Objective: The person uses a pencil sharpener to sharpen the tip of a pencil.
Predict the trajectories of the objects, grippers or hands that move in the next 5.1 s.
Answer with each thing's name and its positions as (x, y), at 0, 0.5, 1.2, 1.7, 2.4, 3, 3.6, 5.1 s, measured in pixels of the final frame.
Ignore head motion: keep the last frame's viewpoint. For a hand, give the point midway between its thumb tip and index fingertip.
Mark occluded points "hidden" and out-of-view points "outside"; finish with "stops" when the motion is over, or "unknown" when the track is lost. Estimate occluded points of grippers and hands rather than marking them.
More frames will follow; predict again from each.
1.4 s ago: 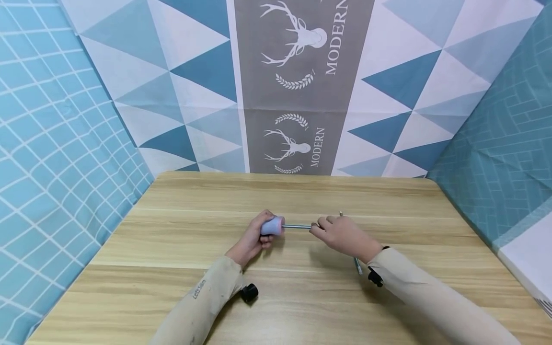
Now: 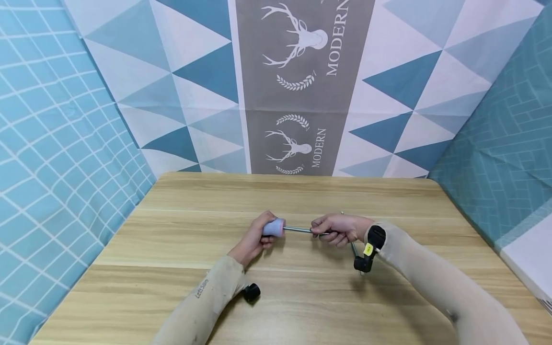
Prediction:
right hand: (310, 236) (310, 233) (313, 230) (310, 233) (311, 232) (313, 228) stops

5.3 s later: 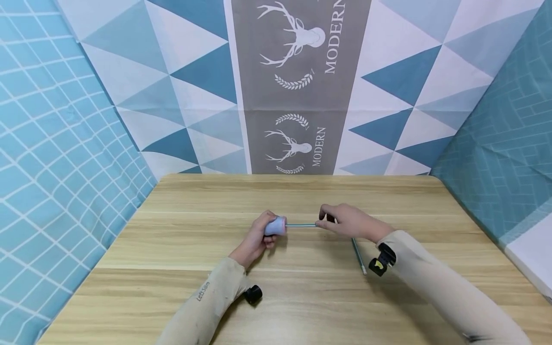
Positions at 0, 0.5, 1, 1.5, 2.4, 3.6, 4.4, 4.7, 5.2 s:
right hand: (314, 225) (317, 228) (308, 236) (309, 230) (315, 225) (312, 232) (309, 224) (308, 222) (306, 231)

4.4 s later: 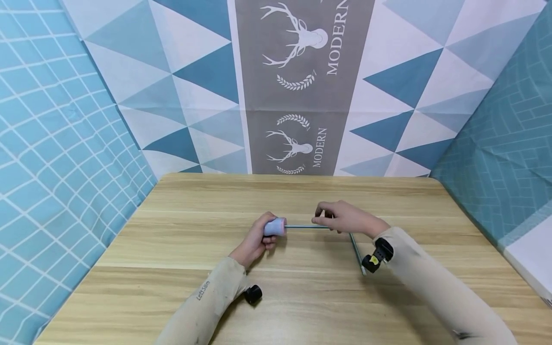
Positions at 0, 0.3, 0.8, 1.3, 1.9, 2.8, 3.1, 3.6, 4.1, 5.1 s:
teal pencil: (314, 227) (312, 222) (313, 225) (315, 232) (323, 230) (355, 204) (367, 207) (372, 216) stops
right hand: (310, 224) (309, 223) (307, 231) (312, 236) (326, 235) (352, 208) (364, 209) (371, 222) (370, 224) (348, 242)

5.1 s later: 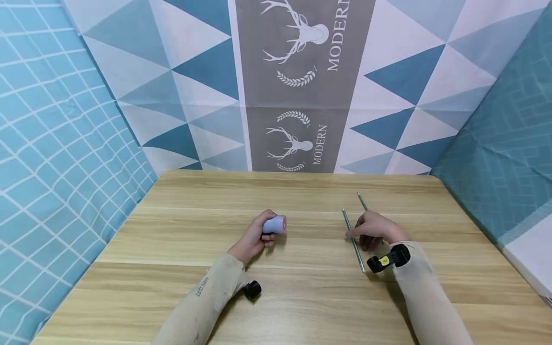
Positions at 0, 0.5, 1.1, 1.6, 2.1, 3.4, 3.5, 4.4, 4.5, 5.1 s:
teal pencil: (353, 240) (353, 238) (353, 237) (352, 227) (347, 217) (320, 223) stops
right hand: (348, 239) (349, 244) (349, 243) (346, 226) (342, 218) (323, 226) (321, 227) (315, 222) stops

